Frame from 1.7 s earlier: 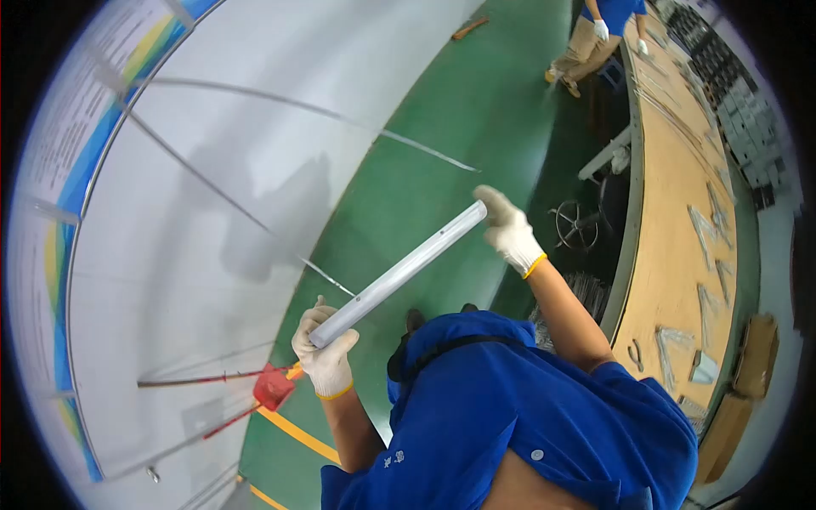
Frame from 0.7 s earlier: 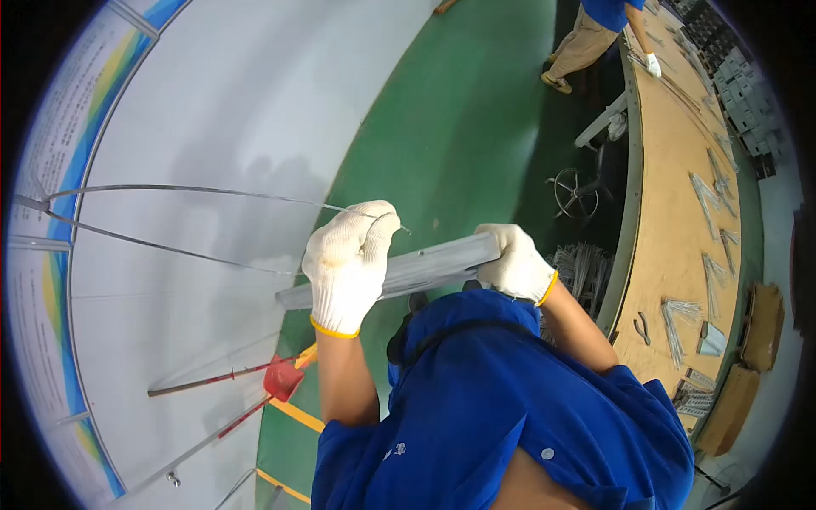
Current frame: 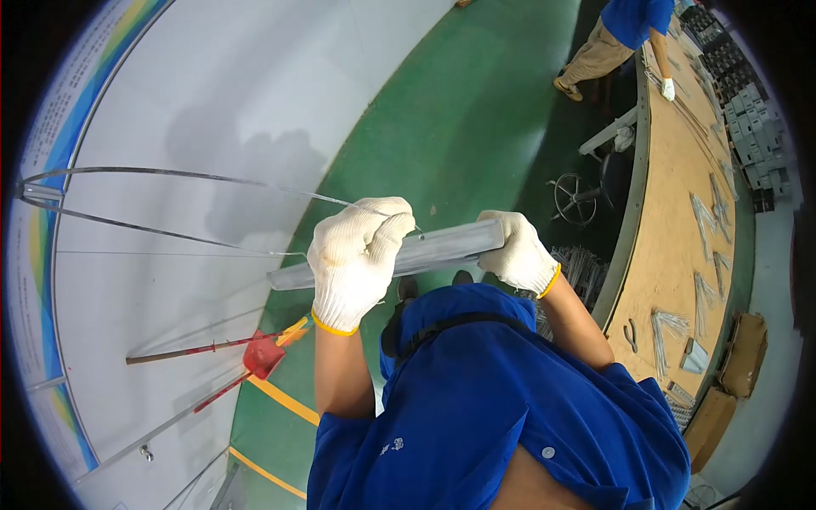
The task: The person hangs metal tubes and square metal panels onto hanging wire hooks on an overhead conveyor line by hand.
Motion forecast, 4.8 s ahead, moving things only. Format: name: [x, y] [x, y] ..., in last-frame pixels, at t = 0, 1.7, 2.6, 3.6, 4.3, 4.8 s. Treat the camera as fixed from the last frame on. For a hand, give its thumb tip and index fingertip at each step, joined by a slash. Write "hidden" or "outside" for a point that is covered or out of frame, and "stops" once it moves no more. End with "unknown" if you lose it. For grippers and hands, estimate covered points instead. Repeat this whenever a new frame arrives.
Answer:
square metal panel with center hole: [414, 252] [266, 261] stops
left hand: [398, 219]/[396, 220] [453, 428]/[452, 411] outside outside outside outside/[540, 507]
right hand: [484, 260]/[484, 243] [434, 455]/[436, 453] [333, 479]/[332, 476] outside outside outside

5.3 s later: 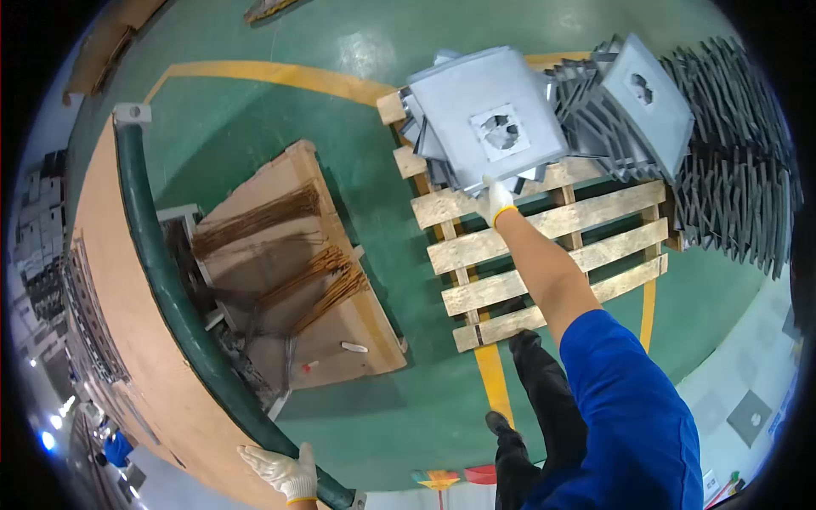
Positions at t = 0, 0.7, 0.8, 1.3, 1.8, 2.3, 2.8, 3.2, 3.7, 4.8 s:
square metal panel with center hole: [487, 117] [526, 121] [538, 160] [489, 490] outside outside outside outside outside outside
left hand: [301, 451]/[242, 446] [307, 447]/[248, 443] [303, 453]/[246, 444] outside outside outside outside outside outside outside
right hand: [484, 177]/[481, 179] [560, 169]/[548, 168] [592, 242]/[572, 236] [526, 471]/[525, 469] outside outside outside outside outside outside

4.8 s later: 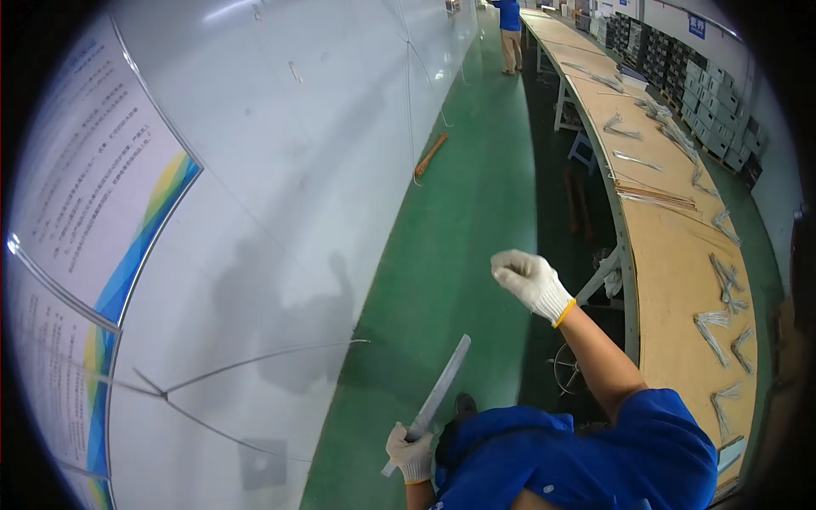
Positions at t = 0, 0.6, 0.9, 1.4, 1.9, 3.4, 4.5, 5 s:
square metal panel with center hole: [435, 398] [433, 334] [441, 308] [447, 298] [443, 295] [438, 293] [494, 255] [505, 243]
two-pronged wire hook: [411, 102] [403, 117] [381, 159] [397, 173] [399, 174] [404, 171] [449, 99] [428, 117]
left hand: [422, 433]/[412, 439] [424, 390]/[414, 391] [432, 365]/[422, 365] [439, 344]/[423, 347] [436, 336]/[418, 339] [427, 333]/[413, 334] [504, 217]/[494, 188] [518, 172]/[514, 178]
right hand: [498, 274]/[497, 266] [404, 151]/[408, 144] [382, 188]/[375, 195] [404, 228]/[394, 234] [415, 225]/[399, 231] [413, 220]/[404, 224] [541, 262]/[534, 252] [556, 250]/[552, 242]

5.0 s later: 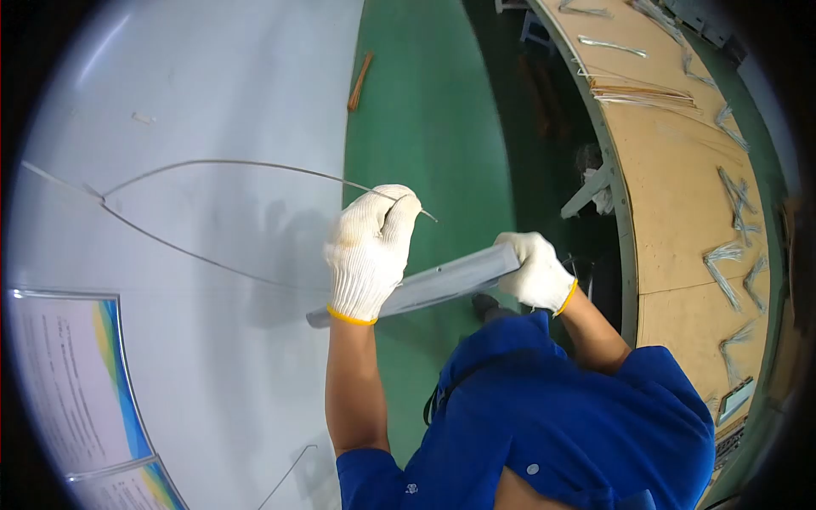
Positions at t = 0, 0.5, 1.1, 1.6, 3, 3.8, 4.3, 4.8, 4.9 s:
square metal panel with center hole: [427, 286] [421, 287] [417, 278] outside outside outside hidden hidden hidden
two-pronged wire hook: [249, 162] [230, 190] [231, 188] [256, 145] hidden hidden hidden hidden hidden
left hand: [409, 202]/[407, 208] [389, 250]/[390, 251] [383, 240]/[383, 240] [419, 336]/[408, 326] outside outside outside outside outside
right hand: [504, 278]/[498, 263] [493, 271]/[490, 254] [484, 258]/[479, 243] [467, 229]/[461, 194] outside outside outside outside outside

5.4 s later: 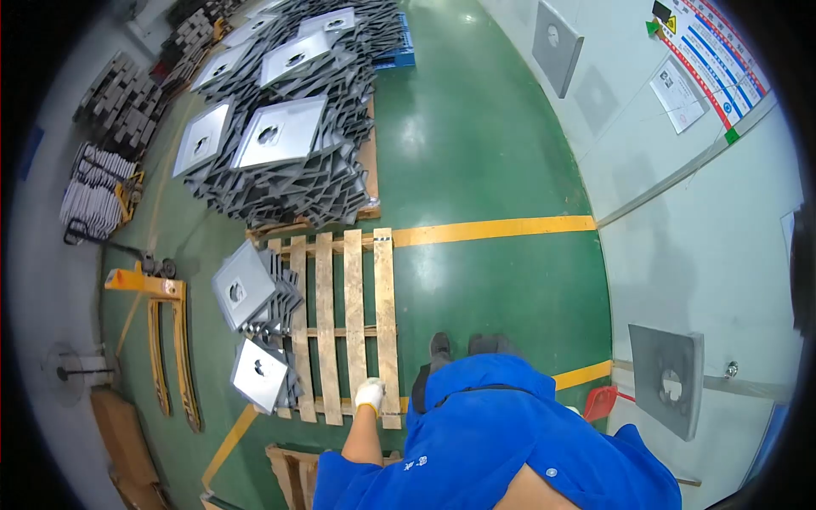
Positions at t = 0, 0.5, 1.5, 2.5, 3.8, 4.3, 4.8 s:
left hand: [382, 384]/[382, 383] [399, 327]/[396, 327] [380, 117]/[382, 121] [390, 49]/[389, 53] outside outside outside
right hand: [556, 420]/[558, 417] [546, 297]/[548, 300] [521, 167]/[522, 168] [455, 9]/[459, 13] outside outside outside

